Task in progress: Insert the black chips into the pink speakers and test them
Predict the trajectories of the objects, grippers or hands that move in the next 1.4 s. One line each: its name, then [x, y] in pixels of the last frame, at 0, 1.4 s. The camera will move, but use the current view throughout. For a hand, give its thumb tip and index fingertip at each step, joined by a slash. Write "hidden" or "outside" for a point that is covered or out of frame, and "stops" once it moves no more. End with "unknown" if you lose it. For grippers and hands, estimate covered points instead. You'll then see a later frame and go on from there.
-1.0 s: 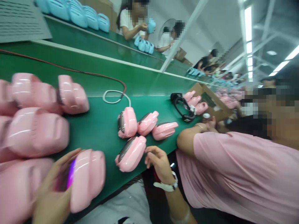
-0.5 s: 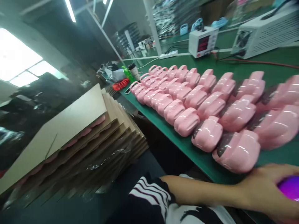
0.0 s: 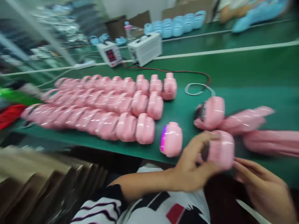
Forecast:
left hand: [220, 159]/[222, 136] [218, 142]/[218, 130]
right hand: [233, 162]/[230, 160] [238, 154]/[234, 153]

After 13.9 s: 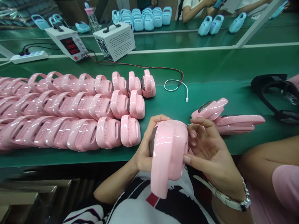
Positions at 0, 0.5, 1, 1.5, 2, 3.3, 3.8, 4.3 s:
pink speaker: [169, 152] [188, 149] [186, 150] [183, 151] [174, 148] [168, 141] [167, 132] [167, 122]
left hand: [169, 171]/[167, 124] [184, 170]/[177, 120] [182, 170]/[176, 121] [181, 174]/[175, 121] [177, 169]/[170, 120] [183, 151]/[166, 111] [176, 139]/[164, 105] [165, 118]/[160, 107]
right hand: [181, 155]/[192, 123] [188, 149]/[198, 116] [186, 152]/[194, 123] [186, 151]/[193, 125] [183, 151]/[189, 126] [186, 148]/[194, 126] [222, 137]/[219, 138] [225, 131]/[220, 133]

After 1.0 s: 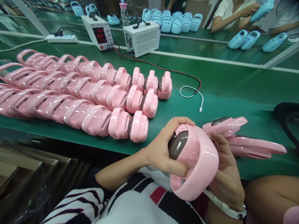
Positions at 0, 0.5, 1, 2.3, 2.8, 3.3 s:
pink speaker: [194, 159] [191, 159] [182, 154] [179, 145] [179, 136] [177, 127]
left hand: [191, 178]/[193, 127] [191, 180]/[192, 127] [188, 175]/[188, 126] [201, 159]/[186, 115] [190, 146]/[184, 110] [178, 122]/[175, 110]
right hand: [197, 161]/[212, 134] [198, 160]/[210, 137] [194, 159]/[206, 136] [200, 157]/[214, 137] [237, 155]/[233, 156] [238, 151]/[232, 152]

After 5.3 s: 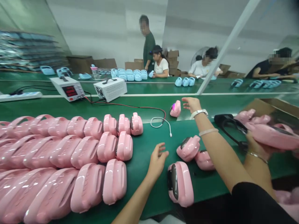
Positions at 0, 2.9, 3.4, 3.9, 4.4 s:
pink speaker: [189, 148] hidden hidden [169, 127] [175, 110]
pink speaker: [205, 161] [248, 132] [210, 162] stops
right hand: [186, 91]/[184, 93] [227, 135]/[227, 133] [207, 184]/[208, 195] [172, 118]/[175, 123] [180, 101]/[179, 102]

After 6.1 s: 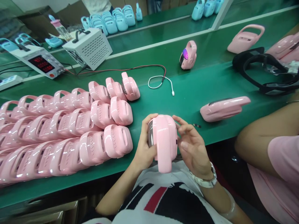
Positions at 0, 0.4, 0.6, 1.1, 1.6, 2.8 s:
pink speaker: [163, 141] [155, 134] [156, 130] [179, 71] [182, 56] [182, 56]
pink speaker: [223, 110] [223, 110] [223, 110] [223, 110] [223, 110] [150, 136]
small black chip: hidden [179, 130] [187, 129] [187, 129] [187, 129] hidden
left hand: [165, 139]/[155, 116] [153, 130]/[147, 113] [155, 126]/[148, 110] [160, 102]/[155, 96] [160, 101]/[160, 98] unknown
right hand: [177, 141]/[178, 132] [179, 129]/[177, 131] [191, 124]/[188, 125] [179, 54]/[183, 61] [203, 43]/[206, 45] [161, 135]/[162, 107]

